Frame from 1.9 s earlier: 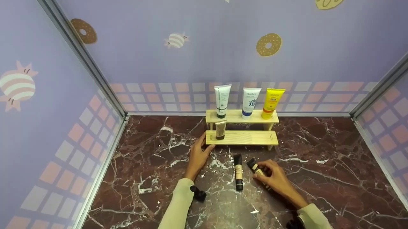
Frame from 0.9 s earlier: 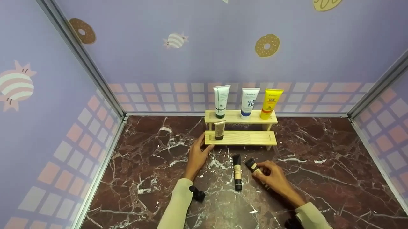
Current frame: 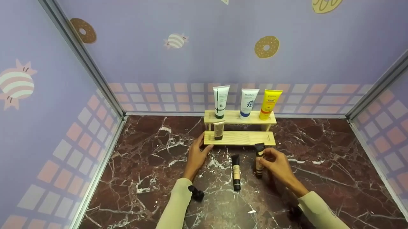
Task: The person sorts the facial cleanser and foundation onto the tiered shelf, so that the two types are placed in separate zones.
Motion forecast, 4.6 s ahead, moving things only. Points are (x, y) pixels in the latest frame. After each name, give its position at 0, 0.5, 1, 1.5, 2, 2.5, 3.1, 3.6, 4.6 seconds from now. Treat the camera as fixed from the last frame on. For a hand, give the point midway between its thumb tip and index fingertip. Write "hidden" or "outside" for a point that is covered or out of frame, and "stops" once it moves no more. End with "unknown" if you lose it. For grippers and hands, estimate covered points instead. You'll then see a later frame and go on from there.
black and beige foundation tube: (259, 161) (258, 152) (257, 146) (252, 139) (249, 133) (245, 129) (241, 127) stops
right hand: (257, 154) (256, 147) (254, 141) (250, 133) (247, 129) (243, 124) (238, 122) (238, 123) (242, 128)

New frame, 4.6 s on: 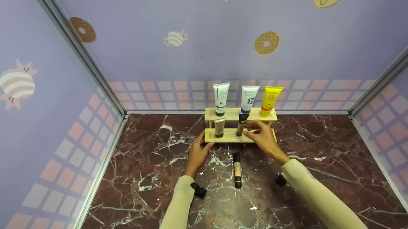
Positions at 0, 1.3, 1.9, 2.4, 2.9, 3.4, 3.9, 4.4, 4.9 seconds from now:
right hand: (243, 126) (244, 146) (241, 154) (238, 158) (237, 158) (235, 159) (232, 162) stops

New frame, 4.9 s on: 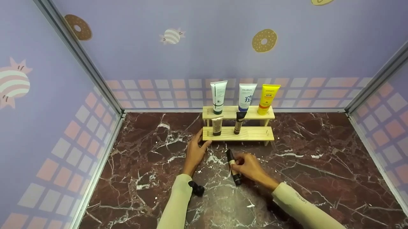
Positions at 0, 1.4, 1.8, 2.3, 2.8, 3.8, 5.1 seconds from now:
black and beige foundation tube: (233, 167) (250, 155) (255, 152) (260, 150) (263, 149) (262, 151) (266, 144)
right hand: (229, 161) (248, 149) (253, 146) (257, 147) (258, 149) (259, 153) (261, 146)

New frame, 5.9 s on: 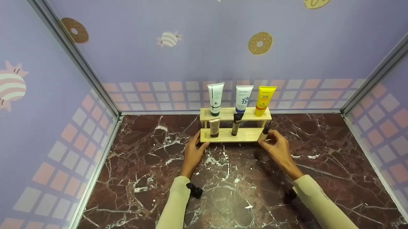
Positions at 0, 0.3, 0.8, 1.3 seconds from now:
black and beige foundation tube: (264, 135) (262, 132) (262, 127) (261, 126)
right hand: (259, 136) (257, 132) (257, 129) (257, 127)

